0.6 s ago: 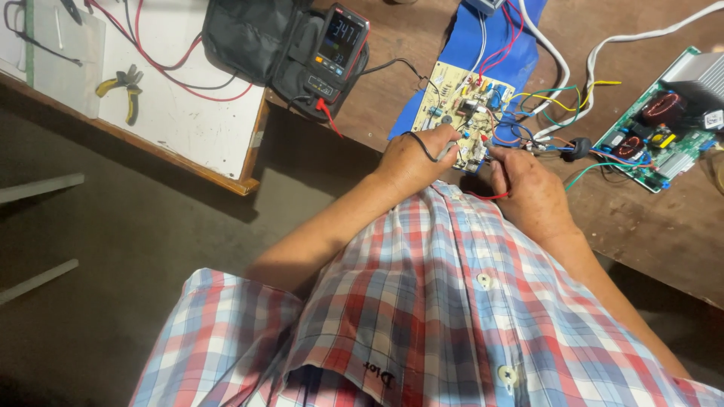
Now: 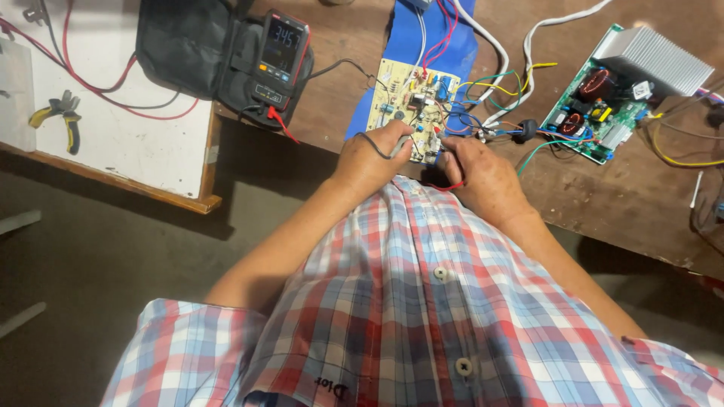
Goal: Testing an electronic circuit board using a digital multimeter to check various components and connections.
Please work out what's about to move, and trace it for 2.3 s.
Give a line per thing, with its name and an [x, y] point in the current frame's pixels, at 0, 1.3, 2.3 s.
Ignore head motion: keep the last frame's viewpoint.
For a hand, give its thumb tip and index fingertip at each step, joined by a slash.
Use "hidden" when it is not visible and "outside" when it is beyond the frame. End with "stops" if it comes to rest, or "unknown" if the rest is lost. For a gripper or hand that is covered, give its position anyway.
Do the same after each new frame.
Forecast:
grey multimeter probe with black lead: [399, 145] [329, 173] [325, 174]
red and grey multimeter probe with red lead: [448, 156] [338, 161] [331, 160]
green circuit board with heatsink: [613, 94] [601, 85] [619, 113]
left hand: [413, 145]/[411, 137] [350, 163]/[354, 162] [345, 162]/[350, 160]
right hand: [445, 158]/[441, 142] [647, 83]/[670, 34] [655, 86]/[683, 70]

